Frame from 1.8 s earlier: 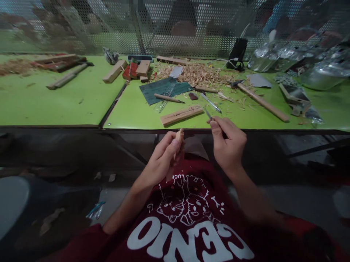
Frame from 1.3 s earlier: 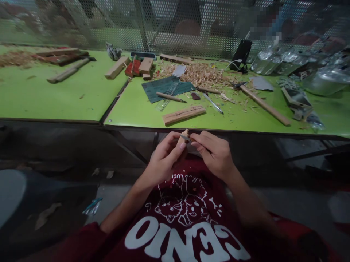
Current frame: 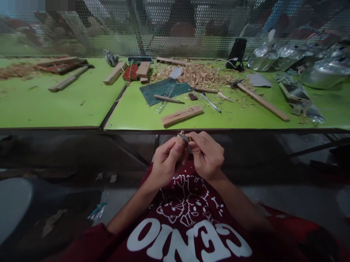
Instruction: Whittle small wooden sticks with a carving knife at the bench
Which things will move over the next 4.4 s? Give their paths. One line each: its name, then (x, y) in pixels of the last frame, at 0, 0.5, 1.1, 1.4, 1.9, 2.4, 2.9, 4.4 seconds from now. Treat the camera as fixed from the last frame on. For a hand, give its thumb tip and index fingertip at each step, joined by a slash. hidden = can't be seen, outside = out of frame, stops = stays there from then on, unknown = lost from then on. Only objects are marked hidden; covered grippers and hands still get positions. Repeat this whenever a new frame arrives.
small pale wooden stick: (180, 141) (182, 156) (183, 145) (180, 145) (185, 152) (186, 148) stops
small carving knife: (189, 140) (191, 139) (193, 141) (193, 144) (216, 124) (202, 146) (202, 144) (200, 148)
left hand: (179, 143)/(184, 156) (183, 140)/(192, 151) (186, 146)/(191, 150) (188, 150)/(187, 155) (192, 154)/(189, 163) (190, 152)/(197, 150) (193, 150)/(197, 147) (191, 153)/(192, 149)
right hand: (190, 143)/(184, 137) (191, 143)/(186, 137) (194, 143)/(193, 138) (194, 147)/(193, 143) (218, 128)/(211, 128) (203, 150)/(200, 145) (205, 149)/(200, 143) (202, 151)/(193, 143)

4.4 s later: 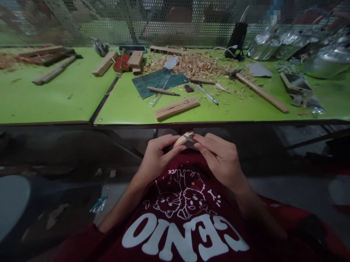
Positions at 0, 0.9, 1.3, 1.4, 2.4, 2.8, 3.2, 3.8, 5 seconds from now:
small pale wooden stick: (180, 142) (174, 141) (178, 140) (179, 140) (175, 137) (177, 139) (174, 137) (176, 137) (176, 134)
small carving knife: (194, 141) (188, 139) (201, 132) (195, 139) (203, 126) (190, 140) (188, 137) (195, 122) (186, 131)
left hand: (186, 146)/(187, 143) (181, 146)/(182, 141) (185, 145)/(186, 142) (186, 146)/(186, 143) (181, 141)/(182, 138) (183, 143)/(185, 139) (179, 142)/(179, 138) (182, 141)/(183, 135) (177, 141)/(182, 129)
right hand: (197, 145)/(187, 137) (189, 142)/(183, 138) (204, 136)/(194, 130) (197, 142)/(188, 139) (202, 132)/(195, 123) (192, 141)/(182, 138) (190, 139)/(183, 136) (196, 128)/(192, 121) (187, 133)/(181, 131)

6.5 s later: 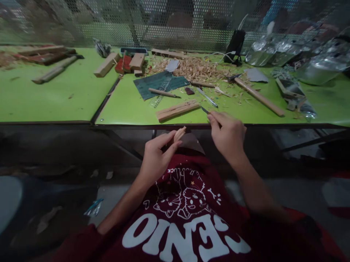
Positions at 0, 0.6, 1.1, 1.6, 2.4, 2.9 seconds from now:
small pale wooden stick: (178, 136) (173, 132) (174, 129) (175, 129) (179, 134) (179, 138)
small carving knife: (211, 115) (185, 126) (187, 127) (184, 125) (188, 130) (205, 115)
left hand: (181, 142)/(182, 134) (178, 136)/(177, 128) (176, 135)/(177, 125) (176, 137)/(178, 127) (180, 140)/(181, 128) (180, 141)/(183, 132)
right hand: (207, 118)/(203, 118) (187, 127)/(184, 126) (189, 131)/(185, 128) (189, 125)/(186, 123) (190, 132)/(186, 128) (204, 120)/(201, 119)

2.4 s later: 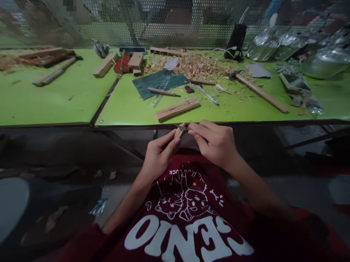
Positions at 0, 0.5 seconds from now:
small carving knife: (188, 130) (205, 114)
right hand: (191, 131)/(186, 127) (205, 118)/(202, 117)

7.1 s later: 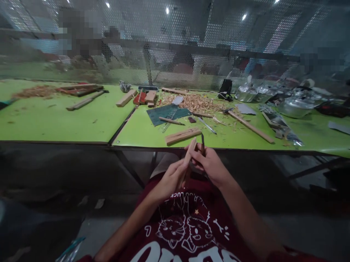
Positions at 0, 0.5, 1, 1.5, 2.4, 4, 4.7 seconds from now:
small pale wooden stick: (187, 160) (193, 159) (193, 165) (184, 157) (185, 151) (182, 154) (176, 147)
small carving knife: (203, 148) (207, 148) (208, 151) (195, 147) (190, 156) (200, 127) (184, 151)
left hand: (188, 160)/(187, 174) (197, 172)/(190, 174) (199, 185)/(192, 187) (186, 163)/(188, 168) (183, 159)/(181, 173) (178, 159)/(186, 168) (176, 155)/(181, 161)
right hand: (188, 151)/(188, 152) (190, 148)/(194, 153) (193, 157)/(191, 161) (192, 151)/(190, 143) (191, 159)/(188, 155) (200, 129)/(200, 130) (186, 152)/(189, 153)

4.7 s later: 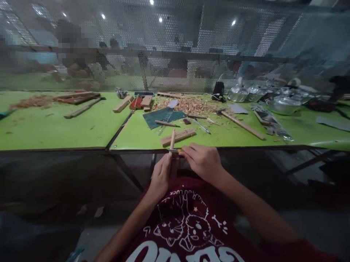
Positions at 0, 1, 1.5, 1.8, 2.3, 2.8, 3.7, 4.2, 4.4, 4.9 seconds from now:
small pale wooden stick: (172, 148) (169, 146) (168, 145) (173, 151) (174, 151) (171, 150) (173, 152) (167, 148) (164, 148) (164, 147)
small carving knife: (179, 151) (178, 152) (173, 149) (191, 127) (178, 153) (177, 148) (180, 153) (173, 143) (171, 142) (171, 140)
right hand: (181, 152)/(184, 153) (179, 153)/(182, 152) (173, 150)/(176, 148) (187, 129)/(187, 130) (180, 156)/(179, 155) (179, 147)/(181, 148) (181, 154)/(181, 153) (175, 144)/(175, 143) (173, 141)/(172, 140) (172, 140)/(170, 139)

